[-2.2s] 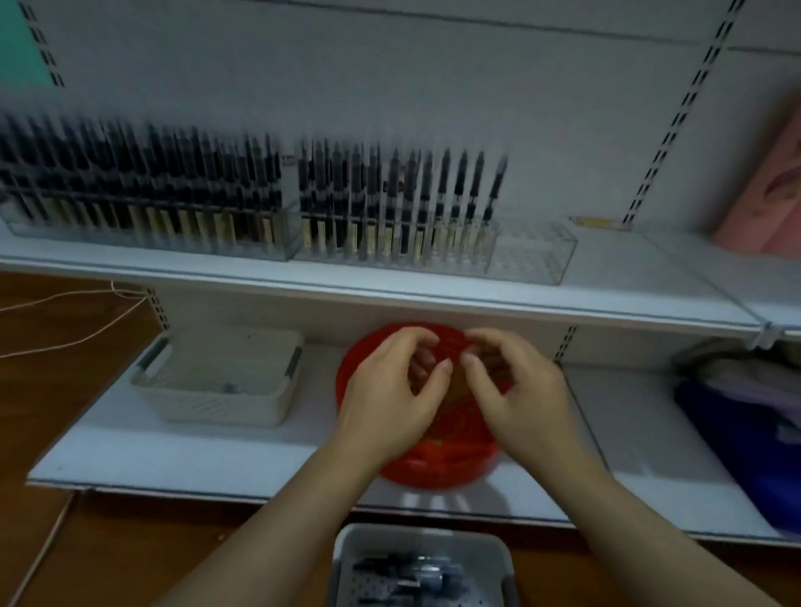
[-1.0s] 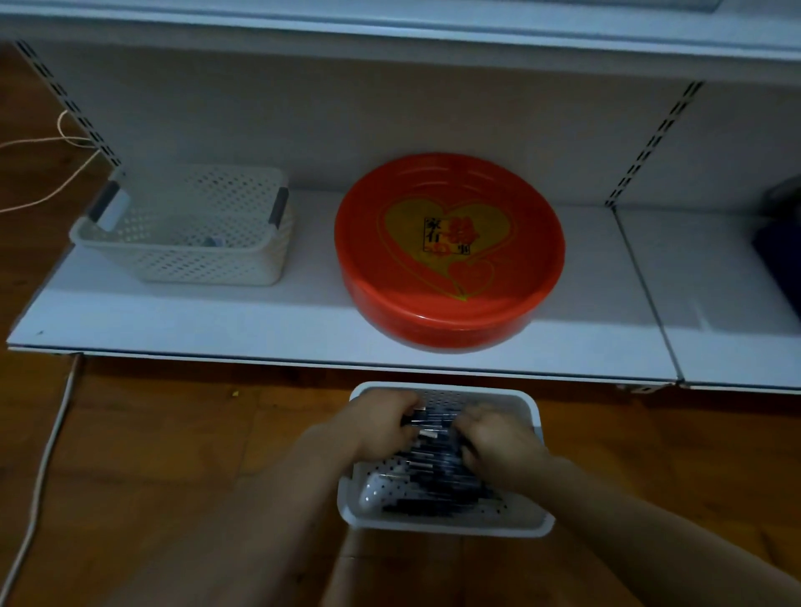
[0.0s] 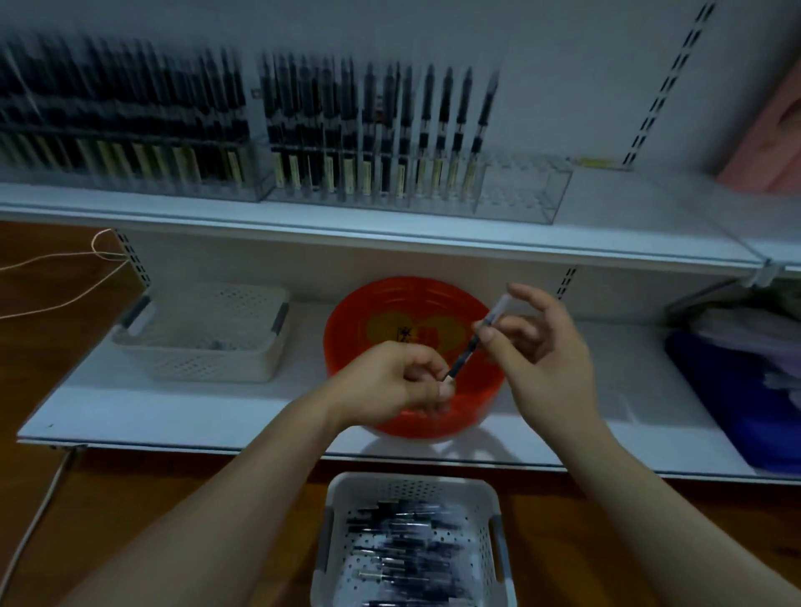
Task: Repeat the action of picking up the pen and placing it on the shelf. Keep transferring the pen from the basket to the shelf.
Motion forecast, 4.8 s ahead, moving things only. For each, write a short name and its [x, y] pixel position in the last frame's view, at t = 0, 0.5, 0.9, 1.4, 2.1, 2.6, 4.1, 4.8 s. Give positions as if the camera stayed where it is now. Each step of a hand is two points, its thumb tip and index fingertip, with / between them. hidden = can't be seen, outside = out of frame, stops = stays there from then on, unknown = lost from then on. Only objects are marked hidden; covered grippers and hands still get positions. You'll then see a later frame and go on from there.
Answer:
black pen with clear cap: [472, 345] [509, 175] [458, 70] [437, 97] hidden hidden hidden hidden
black pen with clear cap: hidden hidden hidden hidden hidden hidden [430, 452] [474, 331]
left hand: [448, 391]/[446, 388] [449, 239]/[449, 227] [439, 219]/[424, 169] [418, 212]/[404, 163] [425, 197]/[412, 162] [421, 384]/[420, 382] [402, 472]/[404, 481] [452, 383]/[449, 375]
right hand: [482, 329]/[504, 292] [540, 124]/[582, 65] [476, 11]/outside [443, 48]/[453, 12] [460, 108]/[468, 86] [431, 409]/[423, 387] [454, 442]/[449, 436] [482, 320]/[500, 277]

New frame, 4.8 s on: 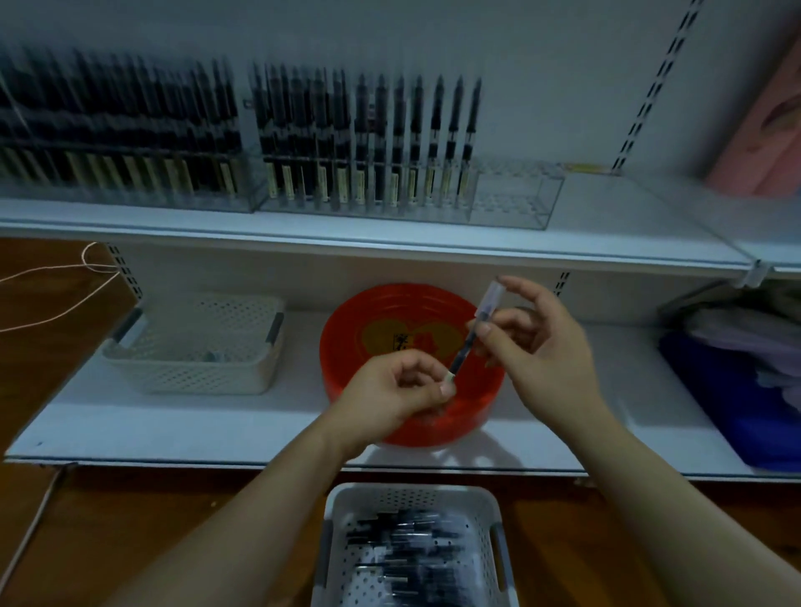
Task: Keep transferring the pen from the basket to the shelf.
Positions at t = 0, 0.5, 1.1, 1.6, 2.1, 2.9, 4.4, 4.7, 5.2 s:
black pen with clear cap: [471, 338] [502, 166] [446, 114] [435, 126] hidden hidden hidden hidden hidden
black pen with clear cap: hidden hidden hidden hidden hidden hidden [452, 403] [466, 361] [495, 231]
left hand: [450, 391]/[446, 383] [436, 255]/[436, 239] [419, 219]/[398, 158] [414, 216]/[394, 159] [439, 231]/[435, 220] [411, 531]/[412, 523] [441, 457]/[426, 452] [447, 409]/[441, 406] [460, 290]/[458, 279]
right hand: [478, 326]/[495, 283] [530, 130]/[575, 61] [455, 77]/[457, 12] [450, 92]/[437, 33] [469, 167]/[487, 110] [436, 550]/[434, 538] [464, 384]/[476, 358] [484, 335]/[497, 307] [513, 200]/[544, 146]

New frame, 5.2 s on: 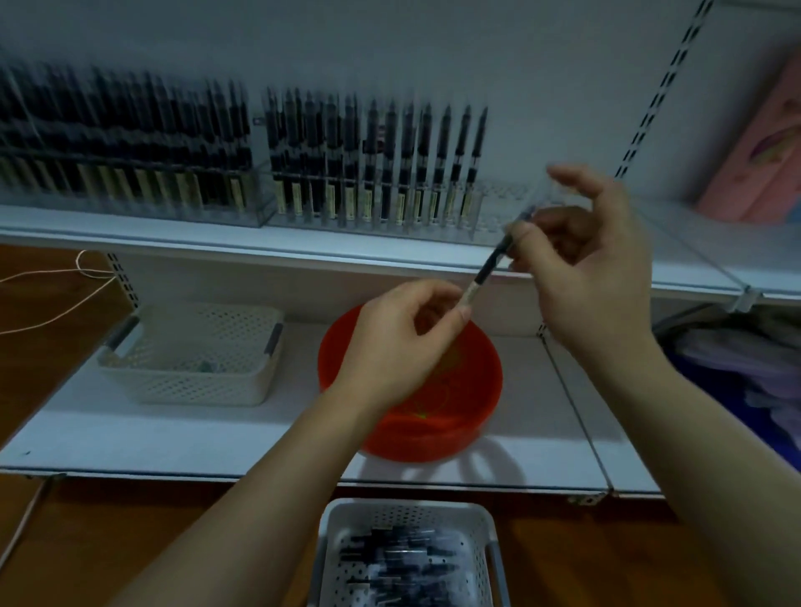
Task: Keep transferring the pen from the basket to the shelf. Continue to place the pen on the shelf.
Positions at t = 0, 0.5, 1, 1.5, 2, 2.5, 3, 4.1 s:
black pen with clear cap: [499, 253] [486, 113] [464, 151] hidden hidden hidden hidden hidden
left hand: [464, 308]/[462, 297] [442, 227]/[423, 179] [434, 238]/[420, 183] [458, 273]/[457, 259] [418, 466]/[413, 441] [395, 598]/[398, 579] [394, 577]/[395, 561] [436, 423]/[443, 417]
right hand: [518, 224]/[548, 174] [516, 69]/[537, 10] [475, 126]/[475, 73] [499, 205]/[522, 155] [418, 507]/[413, 478] [435, 602]/[432, 597] [438, 605]/[439, 598] [488, 359]/[500, 339]

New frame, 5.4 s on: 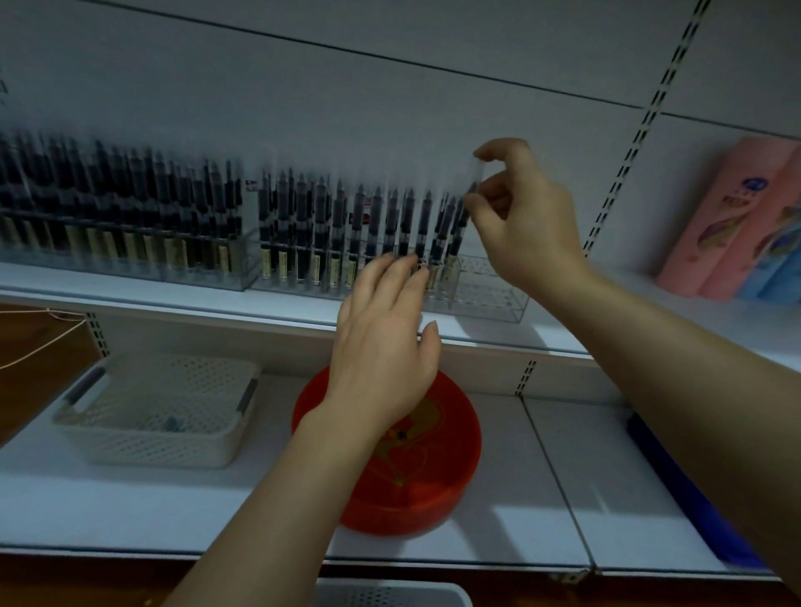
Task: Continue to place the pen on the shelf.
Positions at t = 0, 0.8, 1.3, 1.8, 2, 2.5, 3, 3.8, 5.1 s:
black pen with clear cap: hidden hidden hidden hidden hidden hidden [413, 517] [478, 304] [409, 217]
left hand: [431, 319]/[418, 268] [431, 332]/[430, 321] [381, 564]/[379, 559] outside outside outside [379, 519]/[379, 528] [421, 355]/[437, 384] [371, 294]/[371, 263]
right hand: [474, 192]/[479, 156] [485, 281]/[498, 244] [417, 569]/[408, 535] outside outside outside [452, 517]/[442, 503] [496, 271]/[531, 226] [416, 190]/[415, 149]

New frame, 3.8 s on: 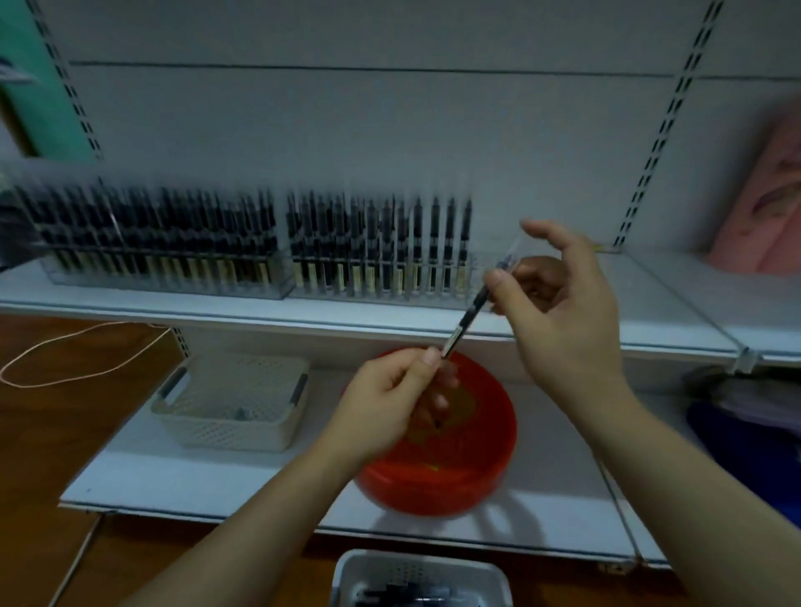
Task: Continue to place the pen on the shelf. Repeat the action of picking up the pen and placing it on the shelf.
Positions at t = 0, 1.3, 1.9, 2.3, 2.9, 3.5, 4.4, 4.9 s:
black pen with clear cap: [479, 300] [416, 224] hidden hidden hidden hidden hidden hidden
black pen with clear cap: hidden hidden hidden hidden hidden [418, 604] [430, 391] [493, 224]
left hand: [431, 349]/[449, 375] [388, 295]/[387, 267] [390, 305]/[389, 288] [402, 571]/[411, 556] outside [401, 605]/outside [425, 430]/[405, 441] [437, 296]/[420, 269]
right hand: [493, 270]/[523, 225] [420, 198]/[418, 160] [442, 287]/[452, 246] [435, 574]/[427, 554] outside outside [441, 372]/[449, 367] [500, 211]/[501, 213]

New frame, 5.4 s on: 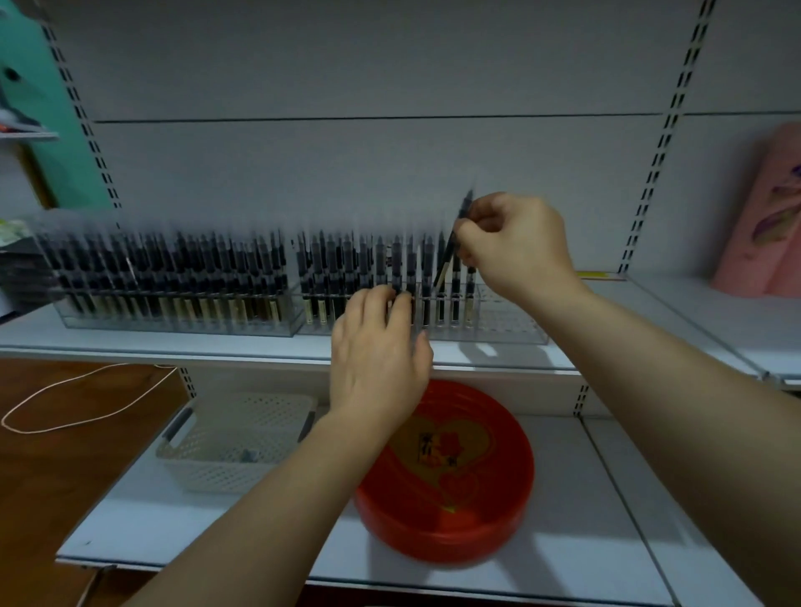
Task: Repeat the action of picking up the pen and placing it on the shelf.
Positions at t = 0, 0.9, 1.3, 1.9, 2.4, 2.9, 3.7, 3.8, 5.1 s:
black pen with clear cap: [456, 238] [446, 277] hidden hidden hidden hidden hidden hidden hidden
black pen with clear cap: hidden hidden hidden hidden hidden outside [459, 497] [463, 475] [469, 264]
left hand: [418, 334]/[397, 299] [420, 323]/[402, 297] [437, 418]/[431, 420] outside outside outside [453, 473]/[452, 479] [447, 482]/[445, 481] [429, 336]/[425, 293]
right hand: [458, 218]/[457, 222] [450, 268]/[451, 261] [475, 391]/[472, 385] outside outside outside [462, 478]/[477, 438] [466, 457]/[491, 394] [478, 221]/[478, 223]

